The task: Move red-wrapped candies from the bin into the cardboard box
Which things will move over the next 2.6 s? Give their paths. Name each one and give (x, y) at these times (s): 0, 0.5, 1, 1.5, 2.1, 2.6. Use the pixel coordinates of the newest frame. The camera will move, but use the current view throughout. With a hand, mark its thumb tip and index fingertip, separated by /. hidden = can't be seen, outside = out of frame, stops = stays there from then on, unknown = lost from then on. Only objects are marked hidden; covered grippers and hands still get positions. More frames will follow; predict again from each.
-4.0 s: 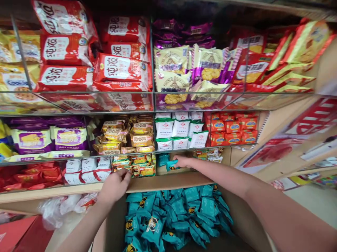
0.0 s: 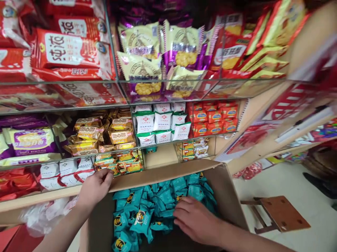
teal snack packet: hidden hidden (185, 209) (191, 209) (195, 206) (185, 224)

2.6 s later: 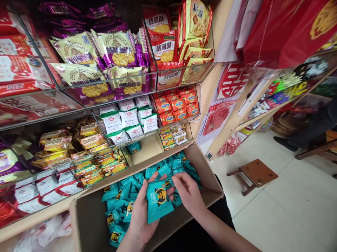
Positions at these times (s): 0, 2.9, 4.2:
teal snack packet: (158, 201) hidden (133, 150)
left hand: (152, 181)/(157, 172) (101, 178)/(101, 184) (142, 209)/(145, 198)

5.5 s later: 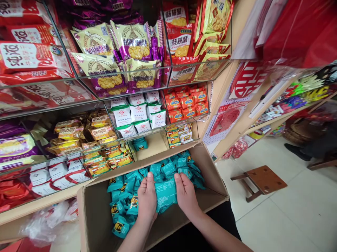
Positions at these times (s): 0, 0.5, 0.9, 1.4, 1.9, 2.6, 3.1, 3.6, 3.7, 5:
teal snack packet: (166, 194) (162, 193) (167, 198) (164, 190) (160, 147) (142, 150) (143, 150) (142, 150) (142, 151) (139, 144)
left hand: (151, 172)/(154, 184) (160, 184)/(164, 181) (165, 183)/(164, 176) (161, 184)/(161, 177) (108, 164)/(109, 166) (107, 168)/(109, 174) (108, 169)/(109, 175) (107, 169)/(109, 175) (108, 169)/(109, 175) (107, 172)/(109, 166)
right hand: (176, 175)/(177, 186) (164, 205)/(165, 206) (170, 188)/(171, 175) (164, 199)/(165, 189) (160, 152)/(162, 148) (143, 150)/(144, 148) (143, 151)/(145, 150) (141, 152)/(143, 150) (140, 152)/(142, 150) (163, 193)/(163, 192)

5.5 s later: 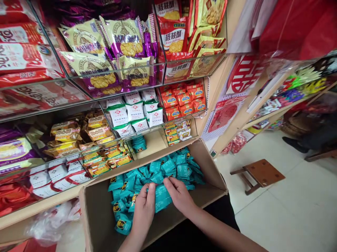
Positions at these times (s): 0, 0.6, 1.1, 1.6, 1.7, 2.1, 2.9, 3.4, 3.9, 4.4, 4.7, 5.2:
teal snack packet: (161, 196) (162, 194) (163, 192) (165, 191) (165, 192) (162, 149) (141, 151) (139, 148) (137, 145) stops
teal snack packet: hidden hidden hidden hidden hidden (155, 208) (155, 208) (155, 208) (155, 208) (155, 207) (156, 199) (160, 187)
left hand: (154, 183)/(157, 187) (146, 180)/(149, 191) (158, 186)/(155, 176) (161, 187)/(157, 178) (162, 191)/(161, 180) (108, 169)/(109, 166) (105, 169)/(108, 170) (105, 169)/(108, 172) (105, 169)/(107, 171) (105, 168)/(106, 170) (118, 182)/(119, 172) (150, 178)/(152, 184)
right hand: (164, 181)/(169, 192) (173, 174)/(176, 187) (172, 196)/(168, 182) (168, 186)/(169, 186) (166, 193)/(169, 188) (164, 154)/(164, 148) (143, 149)/(145, 149) unknown

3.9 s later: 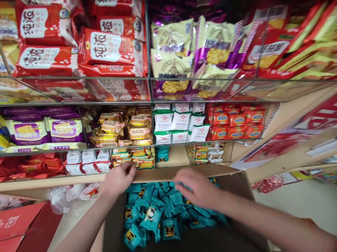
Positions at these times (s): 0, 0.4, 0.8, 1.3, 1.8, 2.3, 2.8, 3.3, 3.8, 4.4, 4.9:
teal snack packet: (171, 230) (169, 226) (176, 220) (197, 218) (202, 224) (197, 217) (186, 216) (194, 223) (182, 156) (163, 155) (166, 150)
left hand: (133, 166)/(133, 168) (134, 165)/(133, 167) (149, 191)/(151, 179) (189, 203)/(186, 209) (188, 203)/(184, 209) unknown
right hand: (177, 186)/(174, 183) (172, 247)/(171, 223) (181, 227)/(180, 225) (210, 205)/(209, 220) (217, 215)/(212, 224) (209, 230)/(200, 217) (203, 208)/(198, 204) (202, 222)/(199, 217) (182, 156)/(183, 152) (165, 158)/(166, 155) (179, 167)/(177, 164)

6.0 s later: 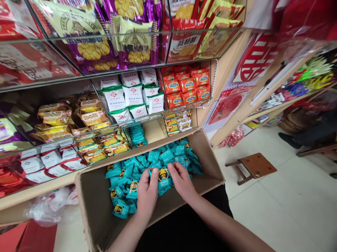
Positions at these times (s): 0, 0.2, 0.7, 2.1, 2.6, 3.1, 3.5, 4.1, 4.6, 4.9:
teal snack packet: (163, 177) (160, 180) (159, 177) (159, 178) (153, 138) (137, 140) (137, 142) (135, 144) stops
left hand: (156, 170)/(158, 177) (146, 172)/(155, 174) (146, 167)/(150, 169) unknown
right hand: (170, 167)/(173, 175) (169, 166)/(171, 177) (170, 165)/(167, 172) (163, 182)/(162, 171) (159, 143)/(155, 139) (141, 144)/(141, 141) (141, 148)/(142, 138) (135, 149)/(132, 138) (132, 147)/(133, 136) (131, 148)/(132, 136)

